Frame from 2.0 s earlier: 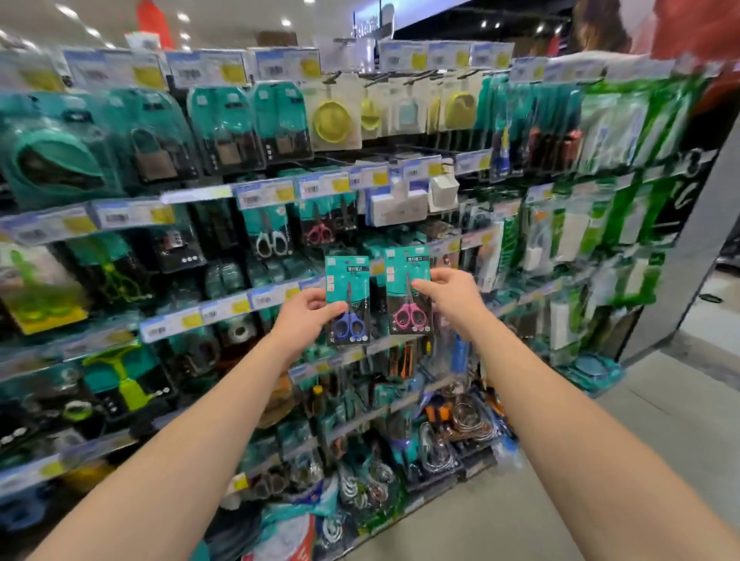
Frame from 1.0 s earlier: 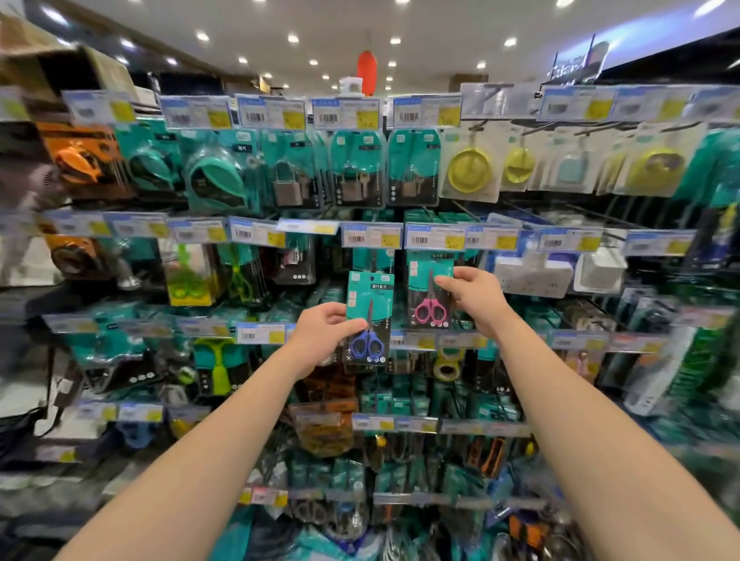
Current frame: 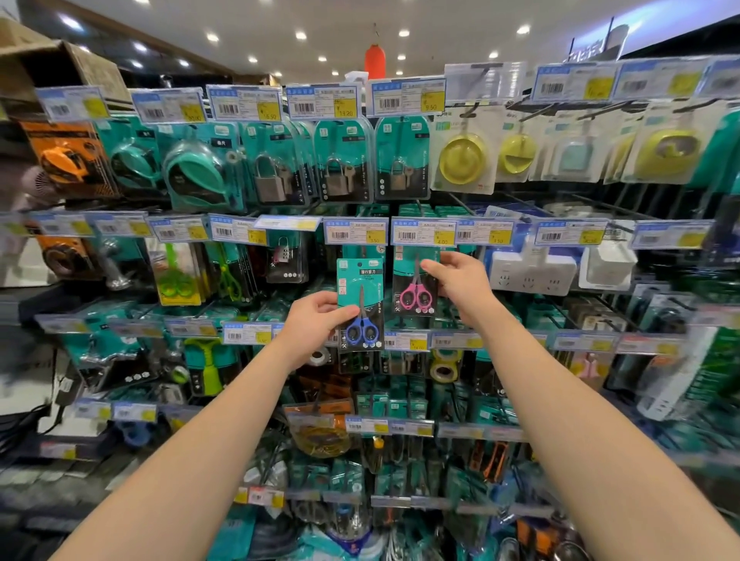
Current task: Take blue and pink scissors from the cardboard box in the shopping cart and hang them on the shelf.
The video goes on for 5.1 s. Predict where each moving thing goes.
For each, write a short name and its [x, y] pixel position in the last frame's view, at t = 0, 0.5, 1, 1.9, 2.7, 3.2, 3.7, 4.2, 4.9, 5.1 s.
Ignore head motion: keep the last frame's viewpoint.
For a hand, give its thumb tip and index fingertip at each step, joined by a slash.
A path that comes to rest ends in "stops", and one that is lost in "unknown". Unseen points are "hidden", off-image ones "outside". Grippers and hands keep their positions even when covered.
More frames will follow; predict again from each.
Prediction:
blue scissors in teal pack: [361, 303] [367, 305] [382, 305] [412, 288] [418, 277] [420, 280] [417, 281] [421, 281] [416, 269] [414, 265]
left hand: [357, 306]/[353, 300] [363, 309]/[359, 302] [379, 308]/[374, 301] [409, 292]/[404, 283] [412, 283]/[406, 277] [416, 286]/[412, 281] [409, 286]/[407, 280] [413, 285]/[414, 280] [413, 278]/[395, 268] [411, 280]/[392, 266]
right hand: [419, 257]/[433, 253] [427, 260]/[438, 255] [418, 255]/[434, 259] [425, 286]/[426, 278] [434, 268]/[439, 257] [436, 273]/[441, 264] [432, 271]/[436, 260] [436, 272]/[441, 261] [425, 262]/[434, 260] [421, 261]/[431, 261]

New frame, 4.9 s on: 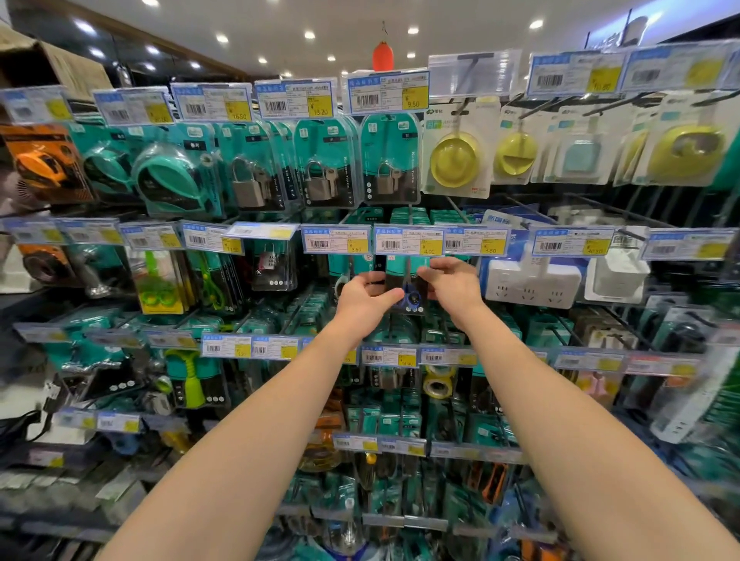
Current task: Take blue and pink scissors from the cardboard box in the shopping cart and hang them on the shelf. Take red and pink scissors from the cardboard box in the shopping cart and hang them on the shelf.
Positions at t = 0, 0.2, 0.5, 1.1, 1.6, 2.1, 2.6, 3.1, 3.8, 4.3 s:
left hand: [401, 289]/[384, 278] [399, 291]/[380, 275] [383, 294]/[376, 279] [69, 461]/[67, 443] outside outside outside outside outside outside
right hand: [415, 271]/[425, 269] [412, 269]/[423, 270] [422, 289]/[432, 287] [128, 433]/[128, 422] outside outside outside outside outside outside

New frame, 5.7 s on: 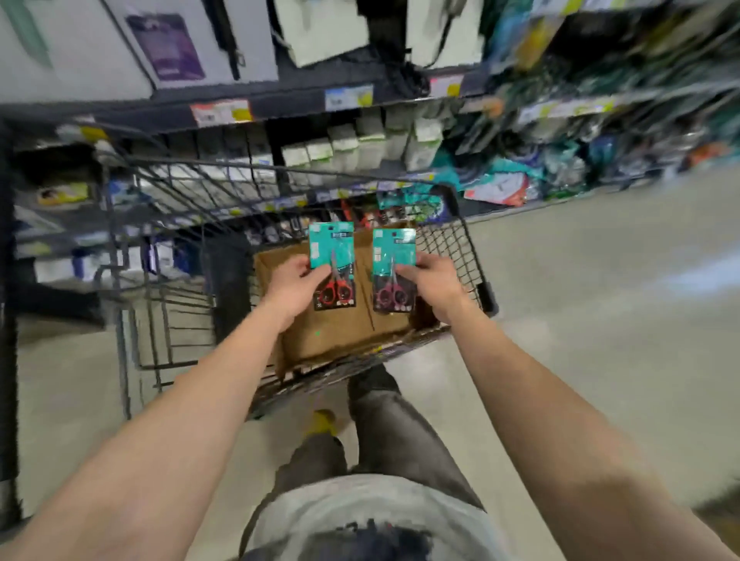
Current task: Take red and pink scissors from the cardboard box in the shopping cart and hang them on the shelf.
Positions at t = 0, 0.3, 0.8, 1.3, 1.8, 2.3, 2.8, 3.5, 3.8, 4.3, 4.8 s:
red scissors in teal pack: [333, 265] [436, 243] outside outside outside outside outside outside outside outside outside
pink scissors in teal pack: [394, 270] [513, 267] outside outside outside outside outside outside outside outside outside
left hand: [329, 267]/[321, 263] [430, 249]/[418, 236] outside/[735, 181] outside outside outside outside outside outside outside outside
right hand: [393, 269]/[397, 270] [510, 266]/[516, 269] outside outside outside outside outside outside outside outside outside

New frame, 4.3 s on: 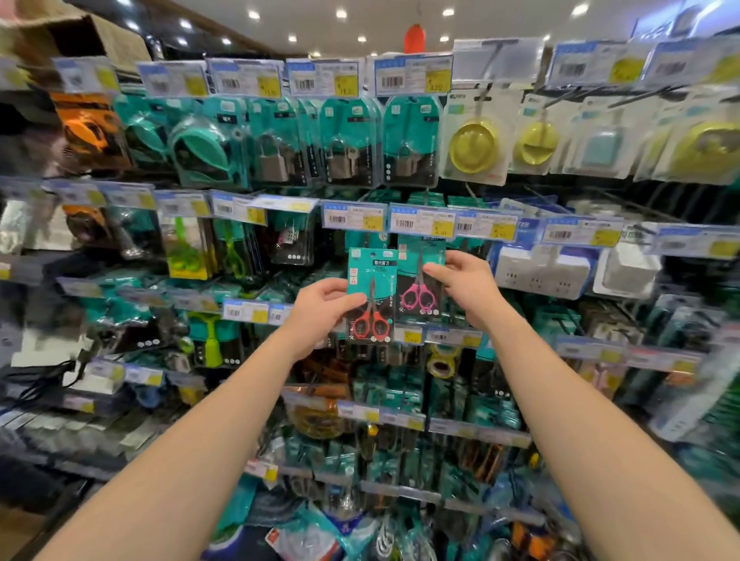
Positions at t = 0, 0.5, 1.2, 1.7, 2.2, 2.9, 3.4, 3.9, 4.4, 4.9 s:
red scissors in teal pack: [371, 295] [363, 290] [365, 284] [367, 282] [367, 283] [369, 279] [367, 281] [366, 279] [381, 281] [404, 278]
left hand: [363, 296]/[359, 289] [356, 292]/[354, 284] [358, 282]/[357, 276] [358, 281]/[359, 276] [360, 280]/[360, 274] [363, 277]/[362, 272] [360, 280]/[359, 273] [361, 277]/[359, 272] [373, 279]/[371, 274] [398, 282]/[395, 271]
right hand: [419, 260]/[429, 255] [421, 253]/[443, 245] [414, 257]/[432, 250] [418, 260]/[428, 253] [419, 264]/[423, 258] [422, 264]/[424, 255] [423, 261]/[424, 256] [423, 245]/[445, 241] [428, 245]/[440, 256] [412, 275]/[413, 265]

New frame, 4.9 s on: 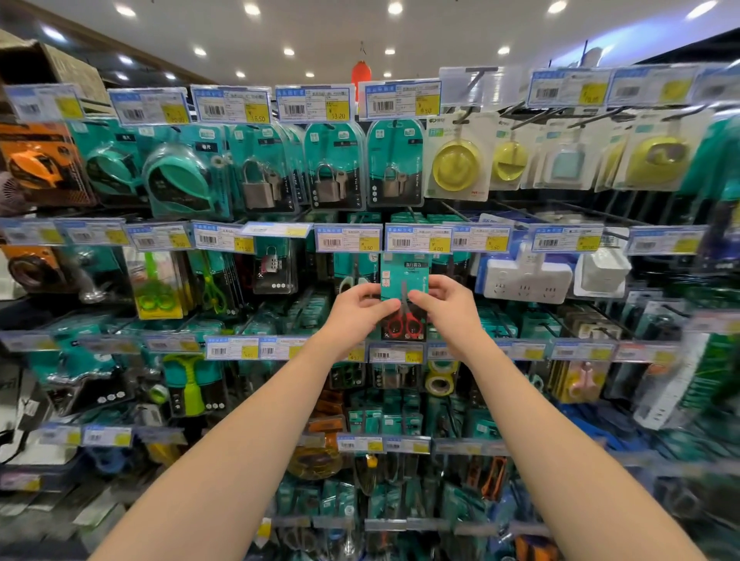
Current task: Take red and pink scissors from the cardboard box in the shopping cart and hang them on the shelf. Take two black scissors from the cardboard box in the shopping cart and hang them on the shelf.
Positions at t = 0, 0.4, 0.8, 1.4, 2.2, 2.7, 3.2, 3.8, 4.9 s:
red scissors in teal pack: [405, 296] [410, 291] [412, 288] [414, 286] [411, 279] [411, 279] hidden hidden hidden
left hand: [399, 300]/[392, 290] [404, 292]/[395, 287] [405, 291]/[396, 284] [408, 284]/[396, 278] [389, 311]/[387, 294] [312, 464]/[304, 441] outside unknown
right hand: [411, 292]/[410, 283] [418, 279]/[417, 269] [418, 275]/[423, 264] [416, 266]/[429, 260] [435, 302]/[438, 296] [355, 461]/[355, 424] outside outside outside

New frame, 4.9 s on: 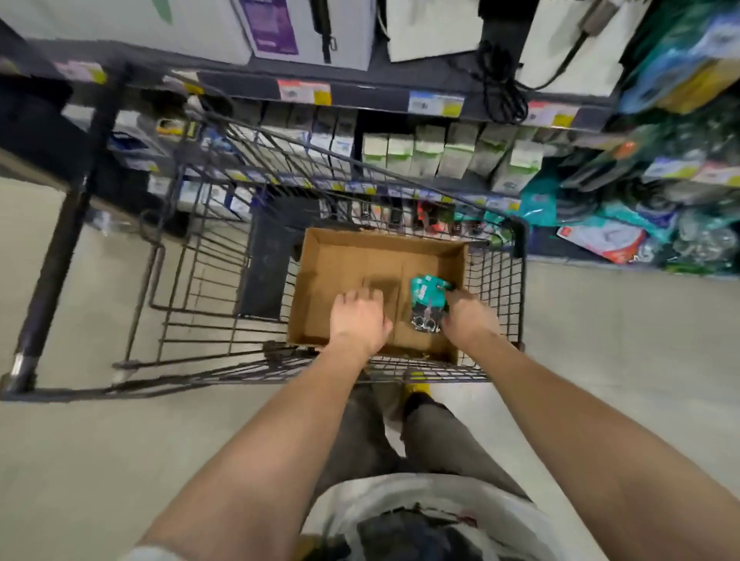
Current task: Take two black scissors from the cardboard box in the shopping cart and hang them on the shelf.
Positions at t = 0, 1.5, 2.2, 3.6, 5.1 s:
black scissors in teal pack: [428, 304] [433, 305] [394, 293] [394, 272] outside
black scissors in teal pack: hidden hidden [428, 299] [441, 289] outside
left hand: [386, 314]/[373, 295] [429, 310]/[417, 305] [396, 300]/[384, 294] [389, 280]/[387, 271] outside
right hand: [443, 311]/[448, 299] [450, 307]/[451, 298] [438, 303]/[441, 303] [437, 288]/[443, 285] outside

